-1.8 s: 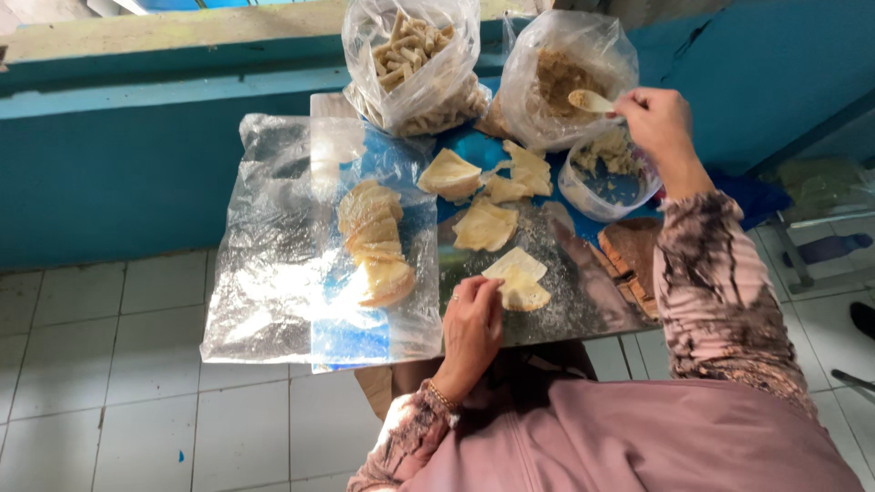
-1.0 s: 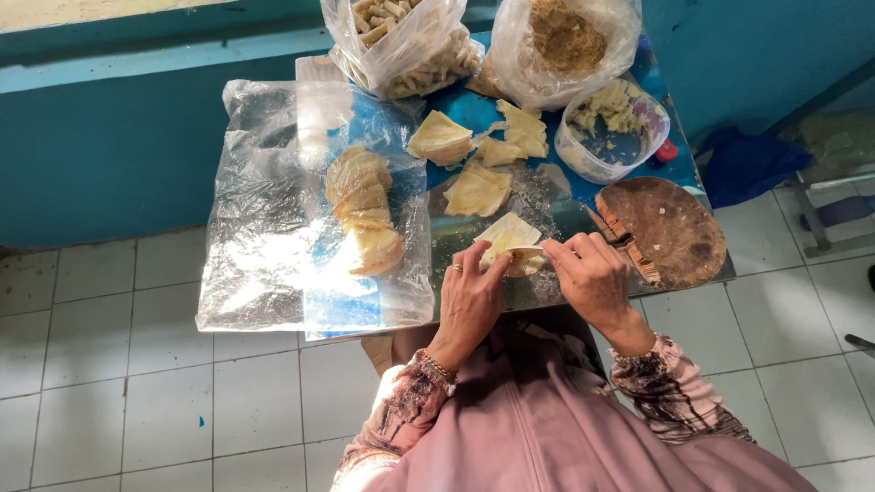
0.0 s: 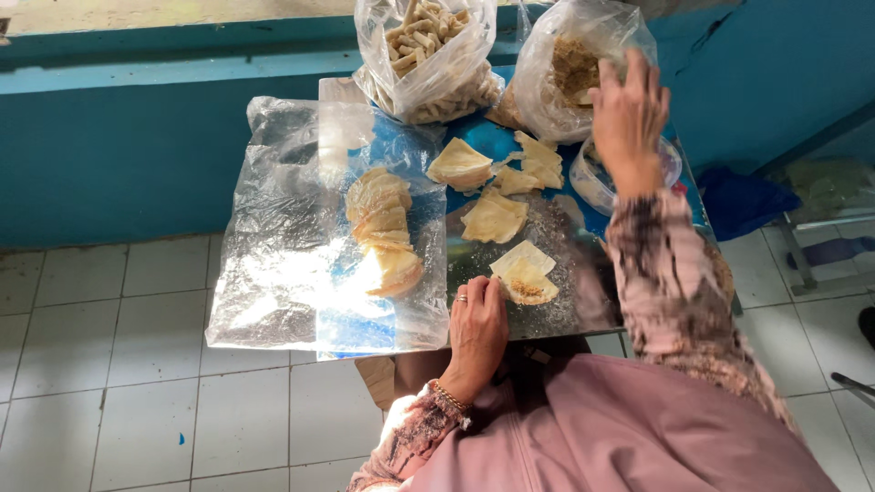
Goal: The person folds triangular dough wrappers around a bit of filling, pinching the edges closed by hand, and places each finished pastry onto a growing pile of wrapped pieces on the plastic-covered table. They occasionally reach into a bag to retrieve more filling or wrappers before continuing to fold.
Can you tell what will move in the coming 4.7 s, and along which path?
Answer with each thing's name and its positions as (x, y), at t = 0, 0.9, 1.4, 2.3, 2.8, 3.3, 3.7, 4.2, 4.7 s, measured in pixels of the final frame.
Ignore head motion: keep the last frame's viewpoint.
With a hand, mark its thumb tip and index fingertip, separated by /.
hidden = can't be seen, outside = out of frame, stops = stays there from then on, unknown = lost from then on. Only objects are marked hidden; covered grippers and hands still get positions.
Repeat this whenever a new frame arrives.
yellowish dough wrapper: (530, 288) (526, 295) (519, 284) (520, 276) (520, 269) (521, 265) (522, 262) (513, 249) outside
left hand: (500, 297)/(497, 279) (513, 305)/(515, 288) (511, 283)/(512, 282) (511, 276)/(510, 275) (511, 272)/(511, 274) (512, 267)/(511, 269) (508, 269)/(511, 265) (512, 251)/(504, 249) (517, 295)/(518, 272)
right hand: (592, 89)/(604, 72) (533, 303)/(537, 287) (524, 285)/(527, 277) (524, 283)/(527, 272) (525, 265)/(529, 259) (529, 263)/(527, 255) (531, 257)/(526, 251) (520, 262)/(515, 238) (509, 7)/outside

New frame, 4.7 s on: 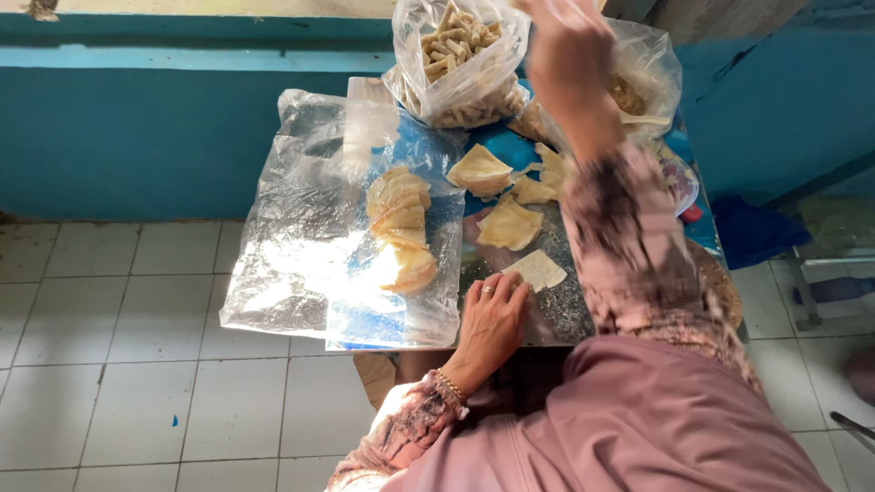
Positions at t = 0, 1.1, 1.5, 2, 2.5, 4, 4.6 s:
white plastic spoon: (640, 119) (621, 112) (628, 108) (565, 252) (564, 262) (612, 104) (612, 104)
left hand: (526, 305)/(528, 283) (525, 308)/(525, 290) (526, 310)/(527, 292) (510, 286)/(517, 266) (513, 290)/(523, 270) (521, 288)/(519, 275) (516, 291)/(525, 283)
right hand: (543, 25)/(529, 10) (633, 109)/(631, 110) (640, 96)/(638, 97) (577, 248)/(574, 244) (571, 259)/(566, 252) (547, 286)/(557, 268) (536, 293)/(538, 278)

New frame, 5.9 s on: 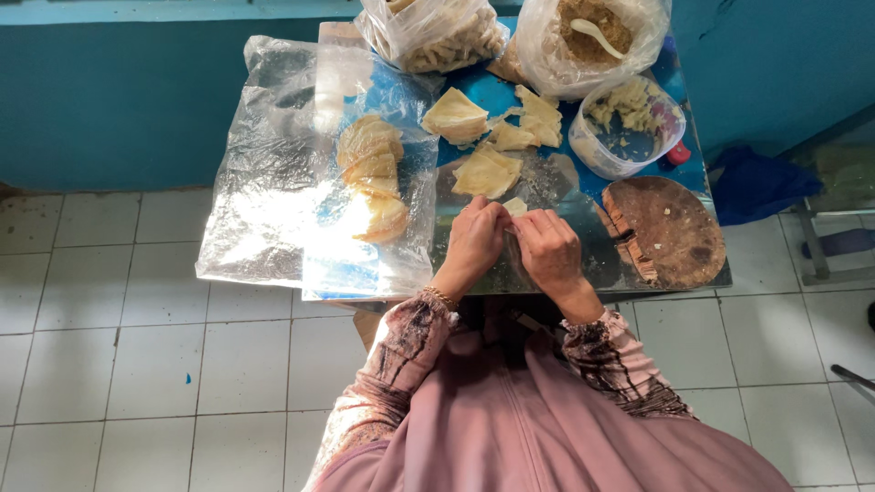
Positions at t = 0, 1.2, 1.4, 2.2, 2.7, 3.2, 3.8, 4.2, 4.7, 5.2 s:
pale squarish dough wrapper: (514, 210) (519, 206) (518, 204) (518, 221) (516, 231) (524, 235) (526, 233) (526, 234) (519, 230) (513, 221)
left hand: (505, 219)/(503, 219) (509, 221)/(512, 221) (515, 212)/(509, 211) (509, 236)/(513, 230) (504, 254)/(513, 242) (516, 247)/(514, 242) (509, 245)/(516, 240) (513, 243)/(515, 240) (509, 242)/(514, 241) (505, 236)/(507, 227)
right hand: (514, 230)/(513, 222) (525, 224)/(521, 213) (520, 215)/(522, 209) (524, 231)/(527, 224) (525, 235)/(529, 231) (619, 176)/(628, 170) (607, 173)/(634, 155) (553, 236)/(521, 220) (523, 238)/(528, 232) (524, 238)/(520, 221)

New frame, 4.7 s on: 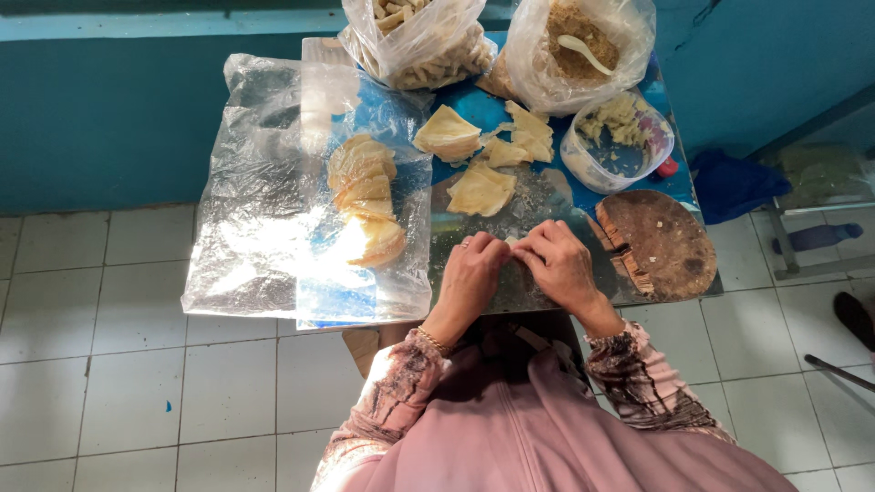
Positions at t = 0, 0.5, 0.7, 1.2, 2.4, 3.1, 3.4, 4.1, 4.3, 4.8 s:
pale squarish dough wrapper: (511, 243) (505, 235) (505, 237) (509, 257) outside (490, 94) hidden hidden hidden hidden
triangular dough wrapper: hidden hidden hidden hidden hidden hidden hidden (481, 194) (476, 192) (519, 259)
left hand: (501, 256)/(506, 255) (497, 249)/(498, 241) (496, 245)/(494, 235) (506, 268)/(504, 254) (490, 248)/(495, 232) (492, 254)/(493, 241) (495, 260)/(494, 250) (503, 262)/(503, 254) (501, 261)/(500, 252) (500, 280)/(502, 264)
right hand: (515, 251)/(520, 246) (516, 251)/(512, 235) (517, 253)/(513, 235) (518, 258)/(517, 251) outside (504, 140)/(504, 129) (478, 86)/(472, 80) (478, 179)/(494, 170) (481, 174)/(485, 169) (518, 239)/(516, 231)

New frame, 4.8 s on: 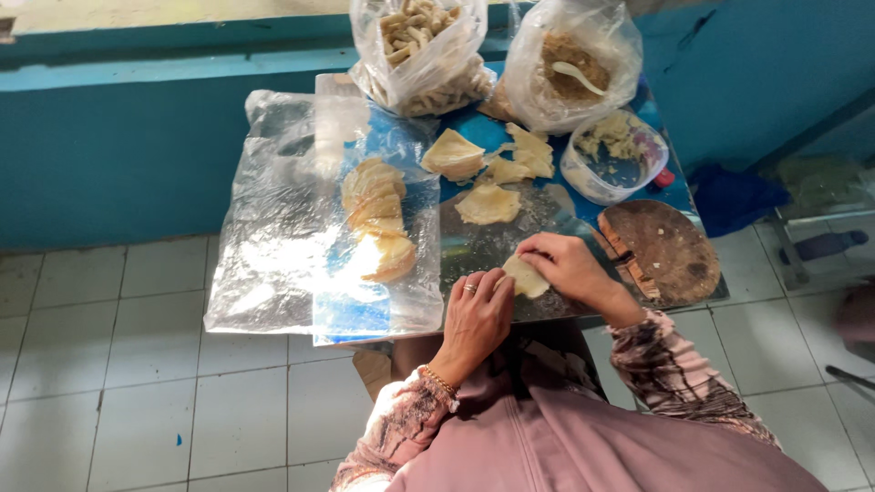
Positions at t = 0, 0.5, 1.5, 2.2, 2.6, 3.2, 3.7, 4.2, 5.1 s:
white plastic spoon: (577, 75) (577, 75) (577, 75) (577, 75) (570, 76) (597, 77) (556, 225) (540, 265) (566, 77)
left hand: (509, 295)/(510, 279) (507, 291)/(504, 278) (493, 290)/(499, 271) (494, 292)/(497, 277) (495, 288)/(491, 279) (498, 289)/(493, 278) (497, 281)/(494, 267) (498, 296)/(512, 270) (501, 285)/(491, 279)
right hand: (524, 256)/(522, 248) (580, 185)/(589, 173) (537, 276)/(509, 257) (581, 290)/(552, 275) (579, 81)/(583, 80) (615, 76)/(613, 80) (573, 225)/(569, 223) (550, 264)/(552, 259) (559, 114)/(578, 85)

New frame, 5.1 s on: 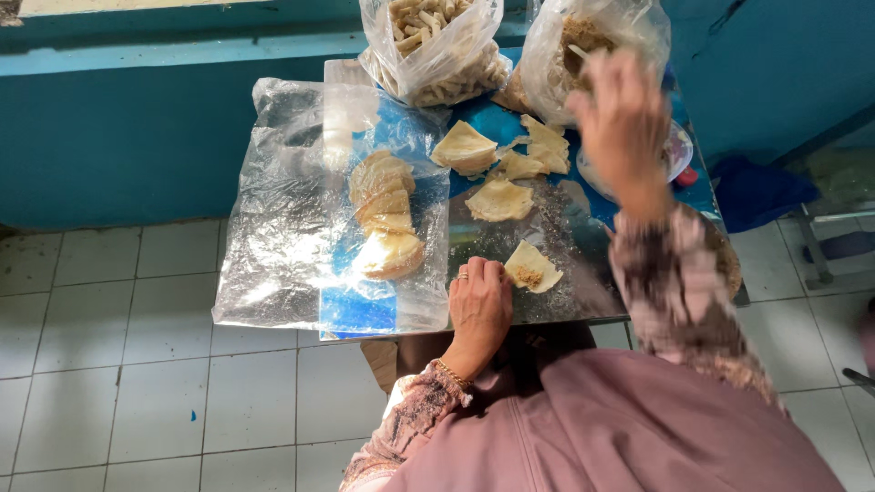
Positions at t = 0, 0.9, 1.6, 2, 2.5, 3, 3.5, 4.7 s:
triangular dough wrapper: (532, 269) (525, 266) (523, 256) (523, 258) (523, 252) (520, 250) (519, 246) hidden
left hand: (510, 279)/(500, 274) (515, 278)/(512, 264) (514, 264)/(514, 260) (508, 258)/(508, 251) (516, 263)/(513, 262) (511, 265)/(517, 263) (510, 267)/(517, 257) (504, 278)/(514, 255)
right hand: (577, 103)/(599, 72) (534, 283)/(540, 272) (529, 264)/(531, 255) (529, 279)/(528, 274) (526, 276)/(527, 261) (526, 261)/(531, 254) (524, 254)/(525, 247) outside

